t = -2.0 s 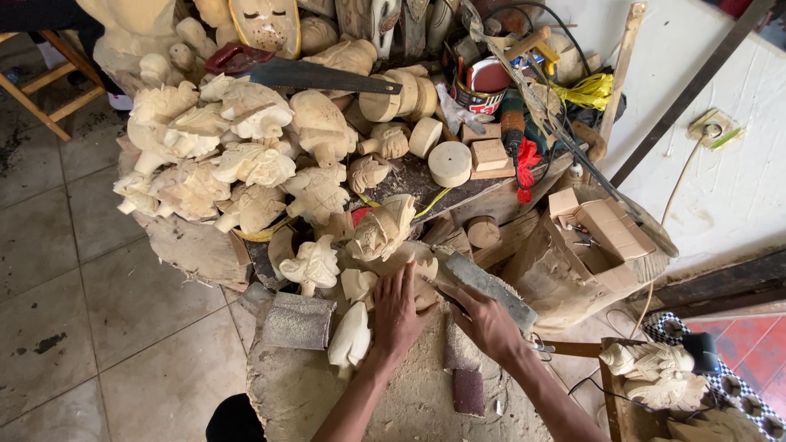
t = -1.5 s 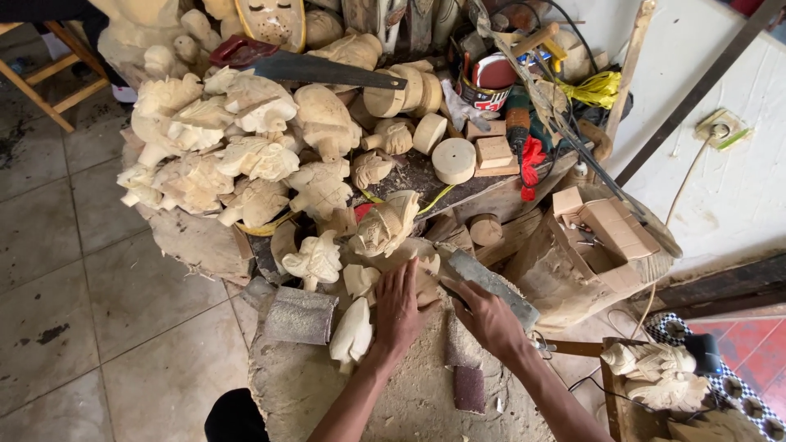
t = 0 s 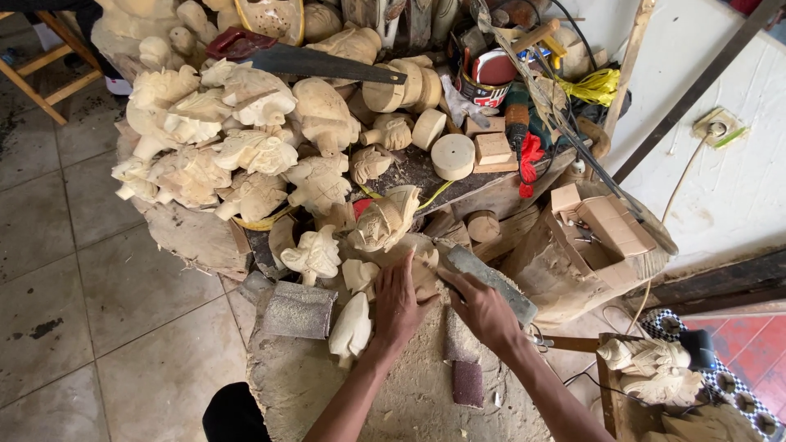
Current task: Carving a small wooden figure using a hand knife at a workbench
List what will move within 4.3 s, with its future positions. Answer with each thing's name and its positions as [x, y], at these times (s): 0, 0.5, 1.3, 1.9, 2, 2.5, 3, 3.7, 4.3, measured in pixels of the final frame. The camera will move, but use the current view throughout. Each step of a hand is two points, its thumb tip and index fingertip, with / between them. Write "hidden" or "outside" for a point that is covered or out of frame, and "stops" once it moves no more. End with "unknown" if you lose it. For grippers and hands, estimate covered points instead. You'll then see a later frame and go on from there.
black-handled carving knife: [450, 286] [452, 288] [453, 295] [462, 287] [466, 286] [462, 286] [457, 288] [459, 283] [460, 290]
right hand: [451, 293]/[437, 276] [455, 297]/[440, 279] [451, 307]/[438, 287] [462, 299]/[452, 277] [468, 300]/[458, 274] [462, 301]/[451, 276] [457, 295]/[445, 276] [457, 291]/[448, 271] [461, 301]/[449, 280]

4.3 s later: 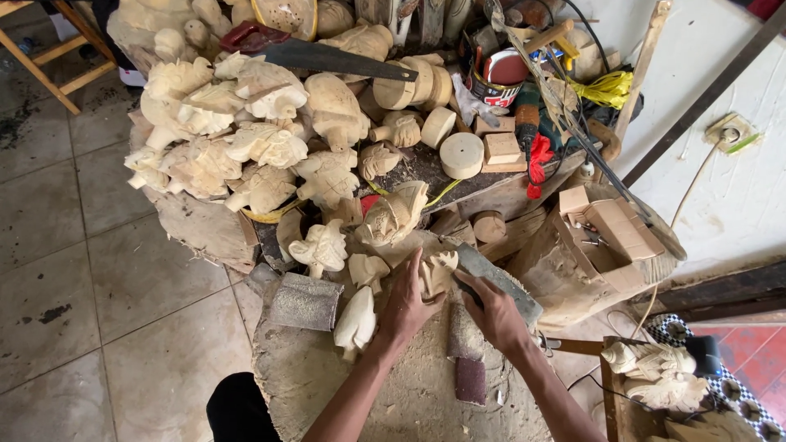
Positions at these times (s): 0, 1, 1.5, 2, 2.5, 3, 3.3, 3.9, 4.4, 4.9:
black-handled carving knife: [465, 287] [461, 301] [463, 299] [464, 299] [457, 301] [457, 295] [453, 295] [452, 292] [453, 298] [451, 305]
right hand: [466, 298]/[455, 277] [465, 310]/[449, 292] [466, 309]/[450, 291] [468, 311]/[452, 293] [459, 313]/[446, 294] [459, 312]/[450, 290] [450, 308]/[442, 283] [451, 301]/[445, 279] [447, 301]/[442, 283] [450, 316]/[441, 295]

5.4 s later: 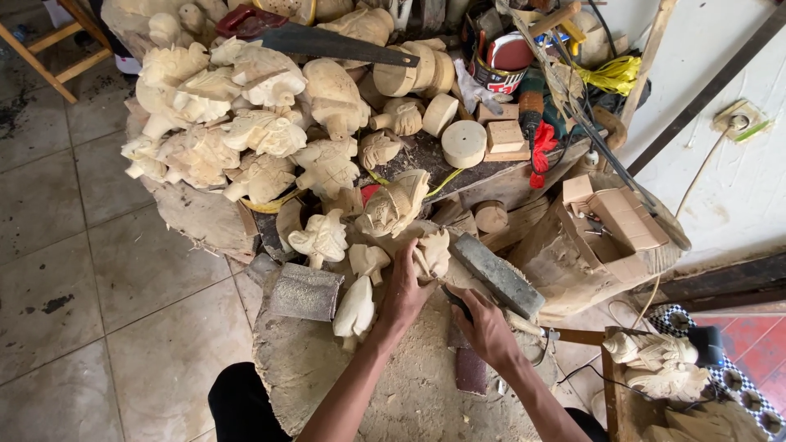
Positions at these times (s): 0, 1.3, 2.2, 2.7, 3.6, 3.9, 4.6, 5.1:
black-handled carving knife: [453, 298] [450, 282] [452, 288] [450, 290] [456, 284] [452, 289] [452, 296] [444, 277]
right hand: [454, 306]/[447, 284] [454, 295]/[442, 274] [449, 302]/[444, 280] [449, 302]/[443, 283] [453, 296]/[446, 273] [451, 302]/[445, 280] [451, 311]/[445, 289] [442, 288]/[435, 270]

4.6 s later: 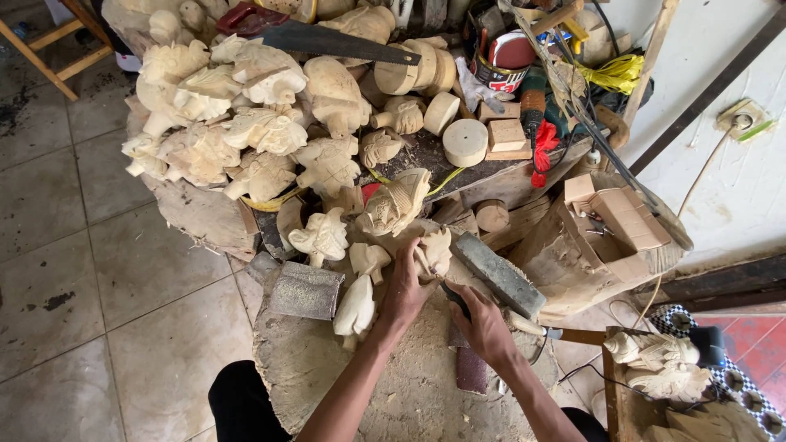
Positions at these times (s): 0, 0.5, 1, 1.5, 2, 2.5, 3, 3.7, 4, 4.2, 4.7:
black-handled carving knife: [452, 296] [445, 277] [449, 282] [475, 266] [463, 278] [453, 284] [451, 283] [456, 278] [457, 284] [464, 278] [463, 278]
left hand: [440, 280]/[419, 239] [436, 285]/[419, 239] [438, 285]/[419, 240] [437, 279]/[418, 237] [422, 272]/[419, 233] [441, 278]/[421, 229] [442, 278]/[420, 231] [447, 276]/[421, 228] [446, 278]/[421, 230] [446, 278]/[420, 230] [442, 274]/[420, 231]
right hand: [452, 311]/[445, 289] [442, 288]/[435, 269] [449, 300]/[443, 276] [469, 282]/[474, 254] [460, 296]/[459, 268] [448, 290]/[440, 268] [448, 289]/[440, 266] [457, 286]/[449, 266] [456, 290]/[448, 270] [455, 287]/[453, 261] [460, 290]/[455, 267]

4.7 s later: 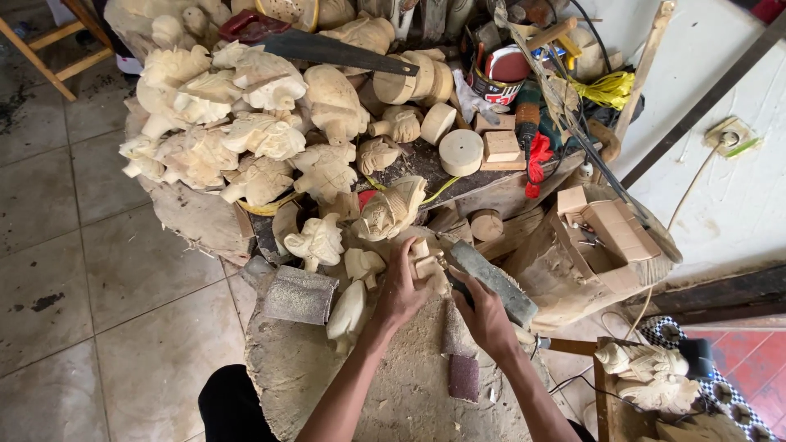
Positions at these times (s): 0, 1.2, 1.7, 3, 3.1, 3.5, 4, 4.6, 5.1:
right hand: [454, 296]/[449, 273] [458, 294]/[452, 272] [457, 285]/[453, 260] [462, 290]/[453, 266] [464, 285]/[459, 260] [461, 287]/[455, 264] stops

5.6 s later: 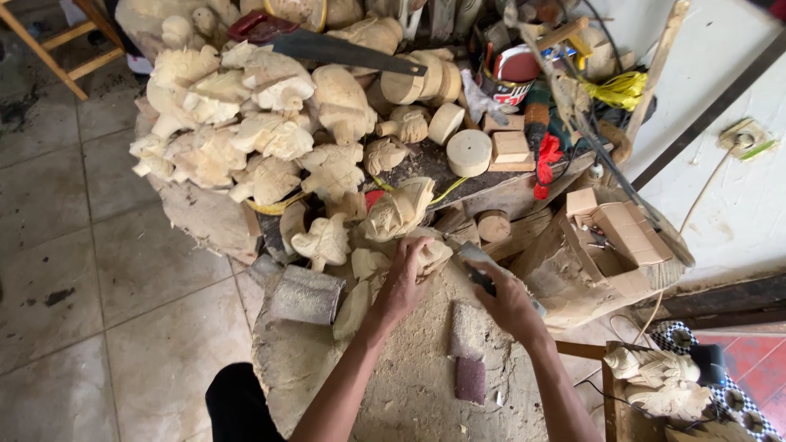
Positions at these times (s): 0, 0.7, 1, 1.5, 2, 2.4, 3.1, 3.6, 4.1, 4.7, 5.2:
black-handled carving knife: [478, 276] [471, 283] [477, 288] [472, 286] [471, 289] [469, 287] [458, 285] [467, 281] [479, 285] stops
right hand: [474, 288]/[467, 267] [464, 295]/[460, 270] [470, 302]/[466, 272] [461, 299]/[461, 270] [465, 304]/[460, 274] [462, 300]/[460, 272] [450, 300]/[451, 270] [461, 294]/[460, 264] [474, 297]/[471, 268] [471, 297]/[468, 272] [470, 297]/[467, 274]

